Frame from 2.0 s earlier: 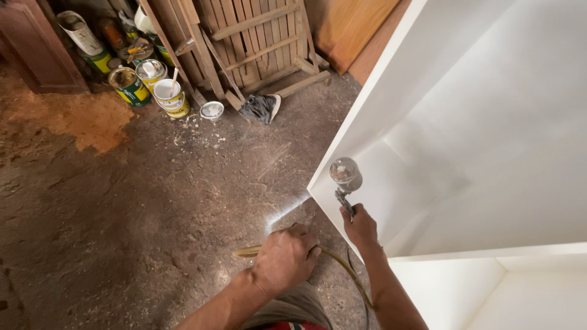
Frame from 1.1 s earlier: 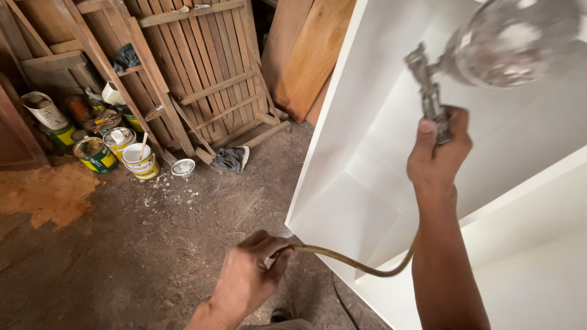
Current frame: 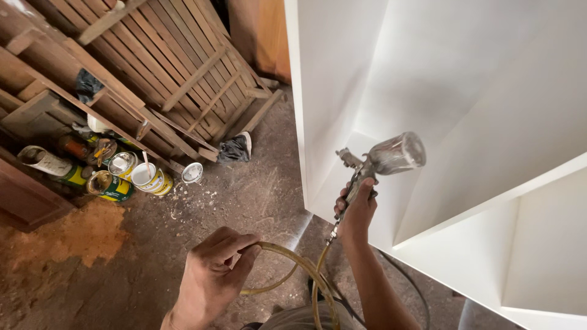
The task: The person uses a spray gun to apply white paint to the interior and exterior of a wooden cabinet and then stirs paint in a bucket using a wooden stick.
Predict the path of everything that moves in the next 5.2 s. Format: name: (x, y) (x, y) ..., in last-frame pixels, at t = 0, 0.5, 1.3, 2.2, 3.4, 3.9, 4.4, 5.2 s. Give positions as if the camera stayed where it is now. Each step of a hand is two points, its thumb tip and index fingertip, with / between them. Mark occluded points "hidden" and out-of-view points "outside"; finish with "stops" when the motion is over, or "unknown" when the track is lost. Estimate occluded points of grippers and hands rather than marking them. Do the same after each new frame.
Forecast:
metal spray gun with paint cup: (371, 166) (357, 195) (409, 108) (375, 179) (371, 162) (436, 110) (355, 192) (438, 32)
yellow air hose: (301, 261) (310, 253) (303, 247) (323, 263) (341, 251) (335, 246) (328, 260) (313, 237)
left hand: (255, 250)/(256, 240) (277, 238)/(278, 232) (260, 217)/(267, 207) (291, 237)/(293, 232) (304, 226)/(307, 218) (286, 214)/(292, 207) (296, 235)/(297, 229) (280, 221)/(283, 206)
right hand: (373, 179)/(350, 189) (349, 198)/(338, 208) (407, 145)/(370, 151) (370, 203)/(358, 218) (371, 183)/(354, 191) (441, 165)/(404, 151) (352, 208)/(341, 222) (451, 68)/(391, 79)

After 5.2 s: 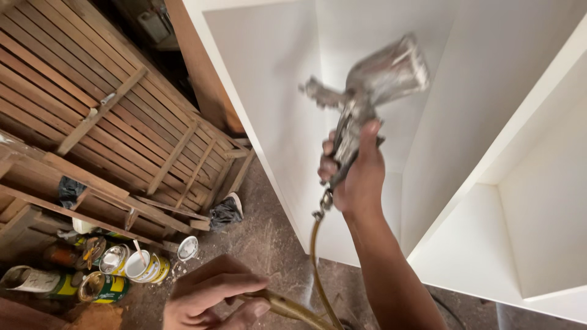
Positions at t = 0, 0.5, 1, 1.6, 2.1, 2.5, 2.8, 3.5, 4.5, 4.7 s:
metal spray gun with paint cup: (362, 97) (344, 168) (345, 218) (357, 100) (341, 225) (350, 192) (351, 186) (335, 178) (342, 210) (338, 157)
yellow air hose: (298, 312) (325, 293) (338, 312) (317, 307) (338, 326) outside (343, 320) (325, 298) (316, 294) (309, 290)
left hand: (261, 301)/(261, 286) (295, 282)/(295, 279) (321, 303)/(315, 298) (272, 297)/(270, 288) (310, 312)/(305, 307) (310, 320)/(310, 312) (297, 301)/(295, 297) (283, 288)/(286, 279) (279, 284)/(278, 281) (269, 278)/(271, 274)
right hand: (381, 125)/(338, 139) (348, 186)/(332, 203) (340, 223)/(335, 239) (377, 136)/(340, 146) (340, 240)/(339, 257) (362, 224)/(344, 227) (355, 217)/(351, 226) (341, 202)/(329, 215) (340, 217)/(334, 233) (344, 175)/(326, 190)

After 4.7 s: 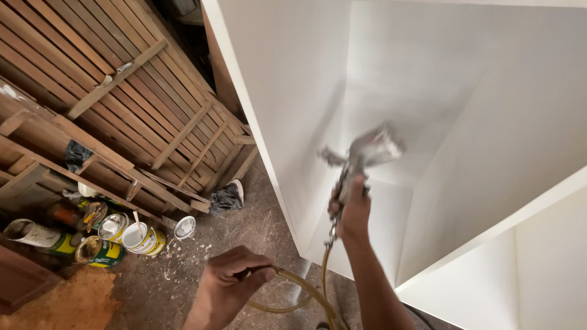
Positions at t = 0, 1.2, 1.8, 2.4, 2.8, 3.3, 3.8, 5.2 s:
metal spray gun with paint cup: (358, 158) (355, 199) (369, 165) (356, 193) (373, 166) (367, 179) (364, 182) (374, 168)
yellow air hose: (309, 289) (334, 291) (345, 290) (340, 286) (349, 284) (351, 290) stops
left hand: (271, 270)/(274, 266) (308, 278)/(303, 276) (310, 277)/(310, 272) (311, 274)/(305, 274) (317, 269)/(313, 268) (322, 279)/(315, 278) (322, 276)/(316, 275) (324, 276)/(320, 274)
right hand: (361, 178)/(340, 190) (352, 205)/(342, 219) (372, 177)/(356, 190) (352, 199)/(345, 212) (378, 184)/(358, 193) (364, 193)/(357, 205) (360, 195)/(354, 206) (384, 174)/(360, 186)

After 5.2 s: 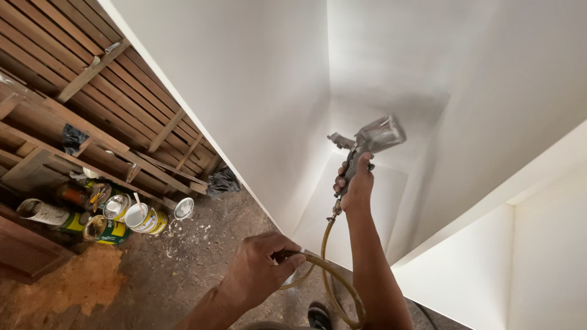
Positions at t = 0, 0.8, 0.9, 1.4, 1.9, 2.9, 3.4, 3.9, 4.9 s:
metal spray gun with paint cup: (361, 146) (365, 166) (363, 173) (357, 135) (375, 32) (368, 25) (391, 40) (379, 140) (351, 177)
yellow air hose: (330, 270) (337, 276) (337, 276) (327, 258) (318, 249) (310, 228) (317, 241) (336, 243) (328, 283)
left hand: (300, 258)/(296, 256) (308, 264)/(304, 264) (308, 263)/(303, 262) (293, 245)/(291, 241) (278, 240)/(280, 236) (252, 229)/(250, 215) (272, 239)/(267, 230) (297, 239)/(297, 234) (298, 273)/(292, 268)
right hand: (372, 153)/(348, 165) (367, 175)/(352, 189) (364, 181)/(352, 197) (359, 149)/(342, 166) (400, 66)/(350, 80) (417, 7)/(355, 26) (395, 57)/(365, 80) (369, 143)/(359, 157) (351, 190)/(343, 207)

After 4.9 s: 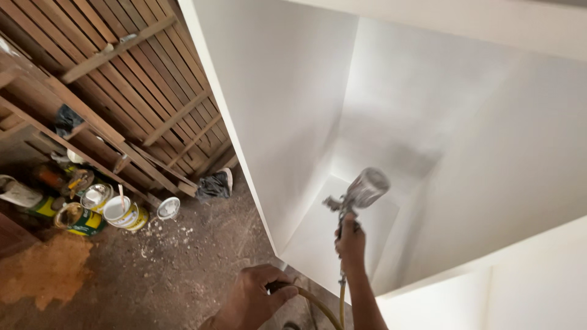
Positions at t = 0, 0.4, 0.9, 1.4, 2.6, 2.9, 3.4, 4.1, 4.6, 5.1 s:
metal spray gun with paint cup: (351, 200) (336, 266) outside outside outside outside (335, 229) (308, 256) (342, 162) (346, 148)
yellow air hose: (321, 305) outside outside outside outside outside outside outside outside outside
left hand: (292, 291)/(286, 286) outside outside outside outside outside outside outside outside outside
right hand: (349, 213)/(340, 228) (343, 298)/(334, 302) outside outside outside outside/(574, 297) (346, 268)/(354, 258) (315, 277)/(328, 275) (346, 222)/(356, 212) (343, 209)/(355, 194)

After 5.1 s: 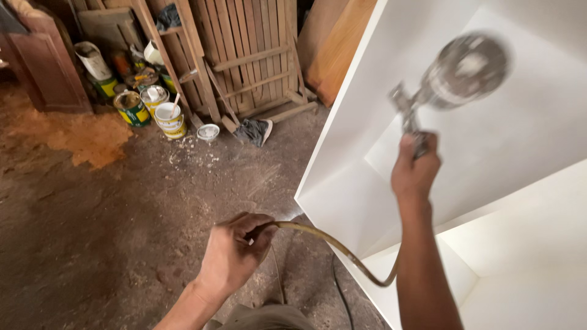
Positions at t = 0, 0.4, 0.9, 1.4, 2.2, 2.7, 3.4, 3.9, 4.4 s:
metal spray gun with paint cup: (427, 96) (342, 184) (377, 150) (457, 90) (381, 163) (487, 77) (368, 177) (455, 93) (482, 77)
yellow air hose: (338, 246) (322, 258) (321, 250) (341, 230) (326, 234) (347, 201) (333, 210) (349, 185) (355, 186)
left hand: (269, 232)/(271, 224) (282, 246)/(283, 246) (276, 240)/(277, 240) (283, 226)/(284, 225) (288, 220)/(287, 223) (295, 196)/(297, 190) (308, 199)/(304, 198) (312, 180)/(310, 177) (318, 185)/(317, 180)
right hand: (405, 135)/(411, 138) (338, 205)/(346, 211) (365, 173)/(372, 177) (432, 121)/(432, 124) (369, 177)/(374, 187) (455, 107)/(448, 115) (360, 187)/(363, 198) (434, 111)/(434, 121) (460, 93)/(457, 105)

